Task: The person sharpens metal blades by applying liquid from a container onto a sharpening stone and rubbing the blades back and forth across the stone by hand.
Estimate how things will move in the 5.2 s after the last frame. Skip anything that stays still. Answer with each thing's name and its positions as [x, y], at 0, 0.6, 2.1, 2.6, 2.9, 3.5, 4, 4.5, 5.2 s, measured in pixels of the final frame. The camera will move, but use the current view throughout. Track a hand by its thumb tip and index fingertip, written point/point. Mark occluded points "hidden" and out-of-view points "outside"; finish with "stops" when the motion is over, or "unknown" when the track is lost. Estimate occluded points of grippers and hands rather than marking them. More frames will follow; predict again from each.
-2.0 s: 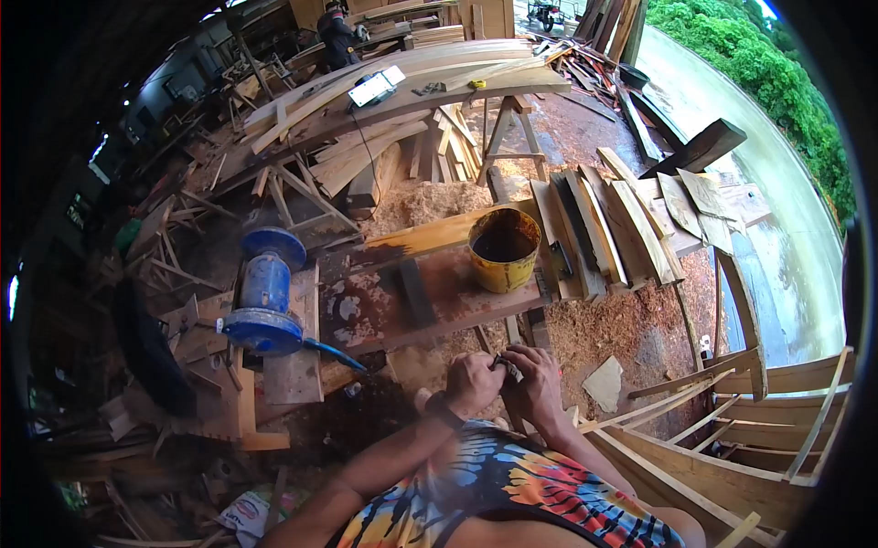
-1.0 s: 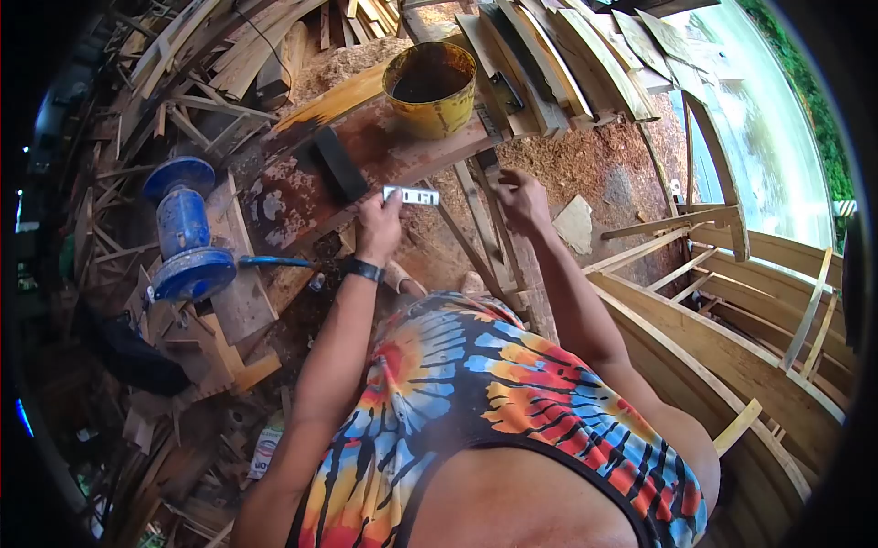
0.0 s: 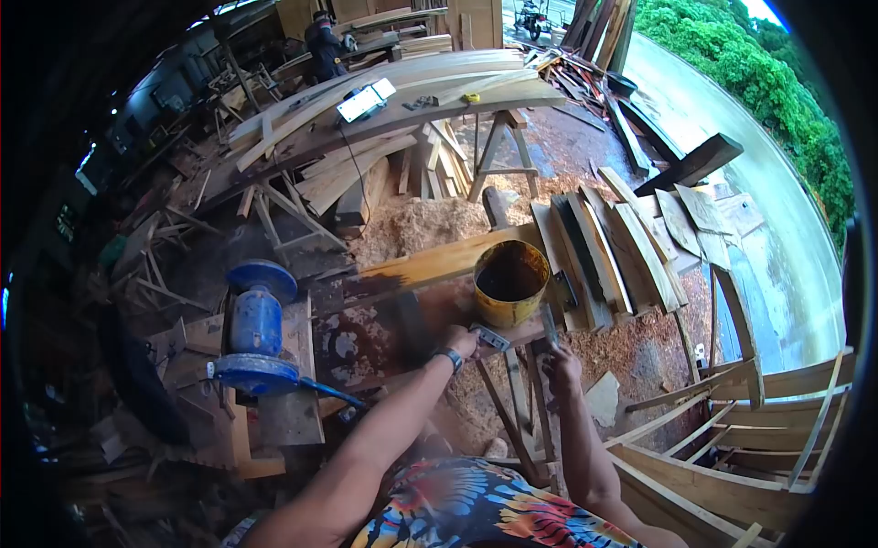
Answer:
slotted metal planer blade: [549, 327] [526, 377] [533, 434] [542, 436] [547, 435] [550, 431] [552, 424] [552, 413] [545, 416]
left hand: [479, 329]/[478, 342] [511, 366]/[515, 367] [528, 424]/[538, 415] [536, 431]/[545, 417] [540, 440]/[550, 421] [542, 435]/[551, 424] [547, 427]/[556, 414] [534, 418]/[540, 407] [544, 411]/[548, 409]
right hand: [552, 344]/[550, 342] [535, 391]/[531, 393] [538, 438]/[534, 440] [545, 441]/[539, 442] [546, 443]/[541, 443] [548, 440]/[542, 440] [550, 433]/[544, 432] stops

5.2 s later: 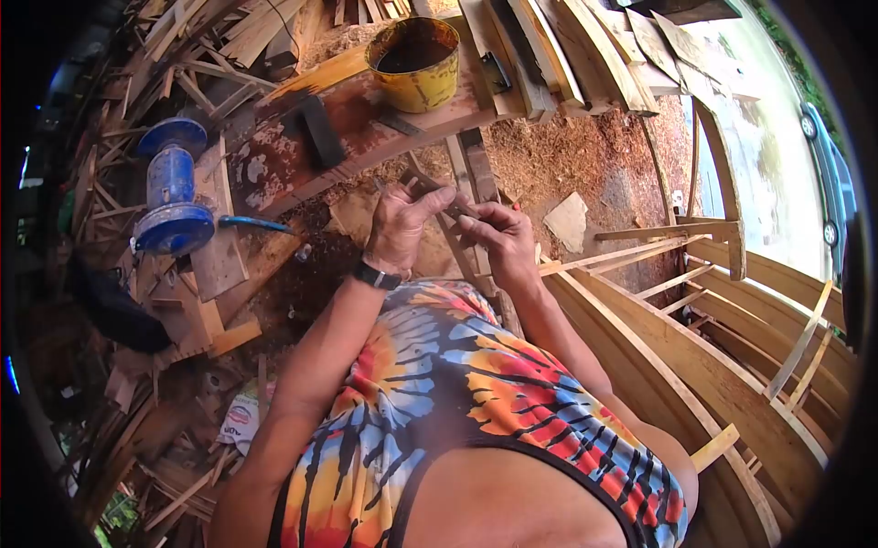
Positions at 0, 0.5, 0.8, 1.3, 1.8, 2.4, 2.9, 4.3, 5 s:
slotted metal planer blade: [436, 192] [386, 170] [351, 163] [354, 160] [395, 41] hidden hidden [350, 164] [350, 167]
left hand: [448, 193]/[455, 191] [390, 157]/[393, 162] [363, 151]/[367, 159] [374, 165]/[371, 171] [363, 155]/[362, 143] [346, 168]/[346, 166] [350, 139]/[305, 130] [319, 185]/[325, 155] [321, 191]/[325, 156]
right hand: [465, 220]/[460, 218] [422, 193]/[420, 186] [379, 161]/[385, 144] [353, 147]/[358, 146] [391, 24]/[393, 32] [399, 56]/[411, 58] [416, 30]/[413, 26] [360, 162]/[371, 155] [362, 167]/[374, 167]

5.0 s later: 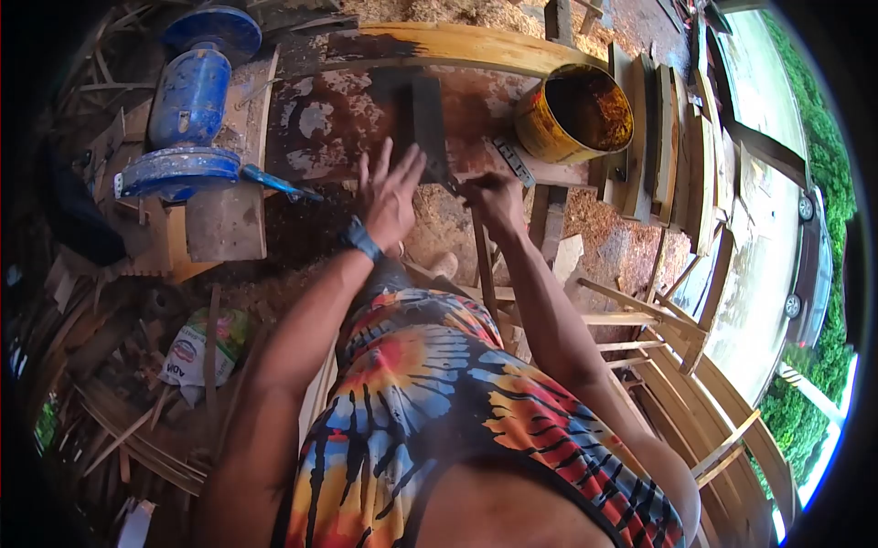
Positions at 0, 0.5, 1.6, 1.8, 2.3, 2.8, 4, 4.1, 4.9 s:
slotted metal planer blade: [444, 179] [439, 174] [443, 153] [440, 131] [428, 136] [420, 124] [447, 175] [446, 157] [449, 174]
left hand: [400, 192]/[421, 154] [406, 199]/[415, 161] [400, 187]/[423, 143] [401, 160]/[429, 120] [400, 164]/[412, 121] [389, 150]/[405, 112] [420, 202]/[429, 165] [414, 180]/[429, 142] [418, 195]/[429, 158]
right hand: [460, 188]/[465, 189] [459, 178]/[465, 178] [449, 153]/[462, 149] [440, 125]/[450, 123] [431, 171]/[442, 139] [426, 166]/[437, 127] [455, 226]/[468, 182] [450, 207]/[464, 164] [461, 228]/[471, 184]

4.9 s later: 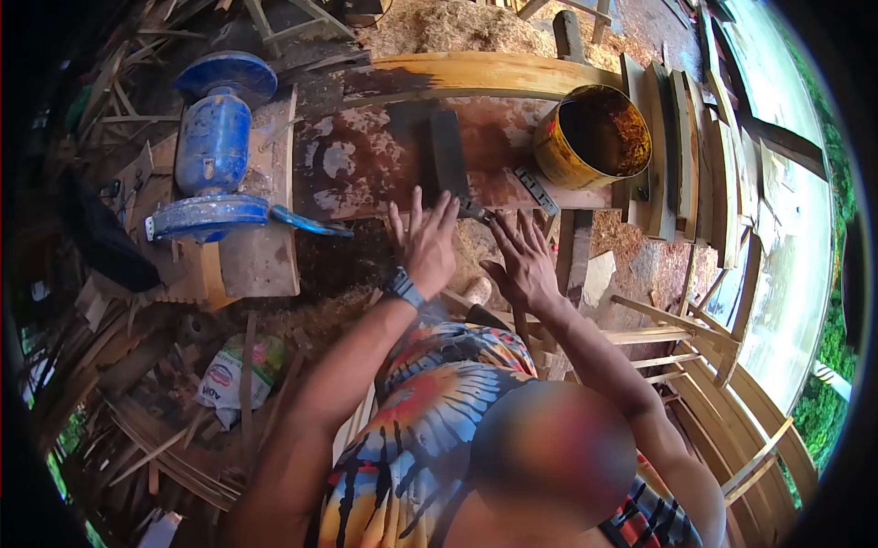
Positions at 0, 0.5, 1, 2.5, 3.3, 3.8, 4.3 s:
slotted metal planer blade: [472, 210] [456, 201] [450, 202] [461, 174] [463, 209] [450, 200] [447, 190]
left hand: [442, 231]/[451, 194] [431, 225]/[431, 189] [428, 234]/[427, 196] [436, 193]/[449, 157] [437, 237]/[439, 198] [427, 230]/[427, 191] [425, 223]/[423, 183]
right hand: [486, 262]/[494, 218] [470, 252]/[477, 211] [466, 249]/[470, 206] [470, 227]/[482, 189] [473, 252]/[479, 209] [467, 247]/[470, 202] [466, 232]/[466, 187]

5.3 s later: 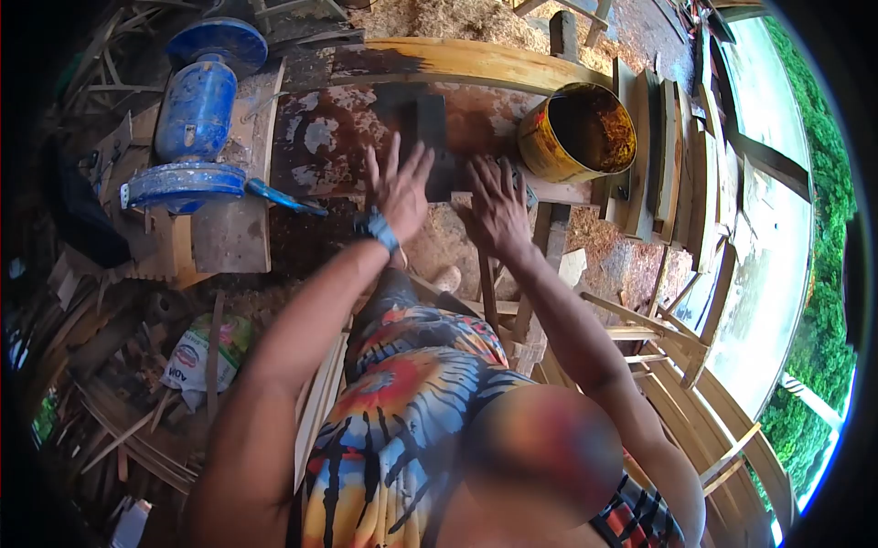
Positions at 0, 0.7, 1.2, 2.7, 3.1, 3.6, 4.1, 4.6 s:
slotted metal planer blade: [450, 162] [454, 179] [438, 186] [437, 180] [442, 178] [450, 191] [451, 195] [453, 187]
left hand: [416, 183]/[428, 150] [416, 203]/[433, 168] [406, 208]/[418, 173] [408, 209]/[433, 174] [410, 205]/[439, 171] [419, 218]/[431, 177] stops
right hand: [456, 204]/[472, 163] [460, 224]/[477, 181] [451, 237]/[460, 192] [435, 221]/[444, 180] [445, 218]/[451, 174] [457, 243]/[469, 199] [459, 241]/[474, 199] [460, 239]/[475, 194]

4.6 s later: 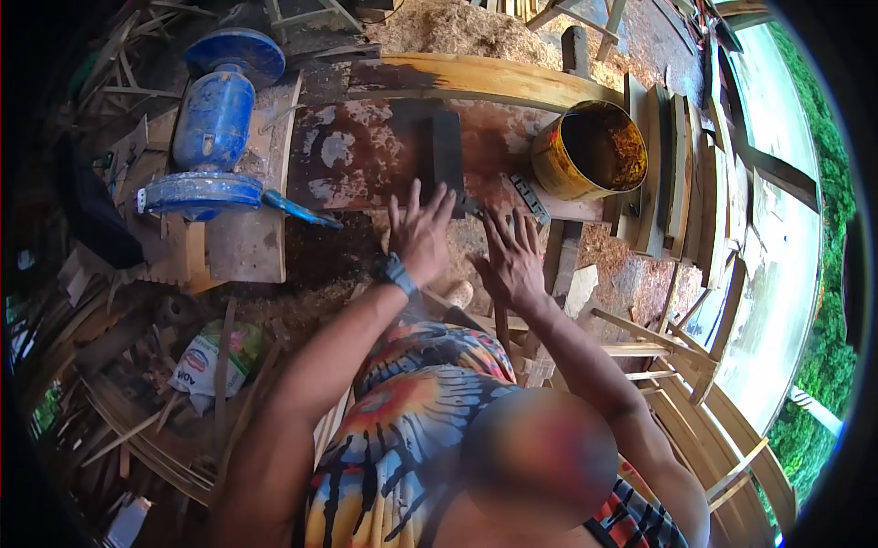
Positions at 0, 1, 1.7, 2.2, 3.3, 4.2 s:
slotted metal planer blade: [468, 204] [434, 178] [451, 176] [465, 200] [481, 213] [541, 312]
left hand: [437, 232]/[449, 193] [413, 205]/[412, 169] [424, 205]/[433, 168] [433, 230]/[448, 191] [442, 235]/[454, 196] [513, 310]/[516, 303]
right hand: [473, 255]/[489, 211] [449, 220]/[454, 176] [460, 219]/[468, 176] [472, 247]/[483, 202] [495, 219]/[495, 204] [587, 323]/[561, 324]

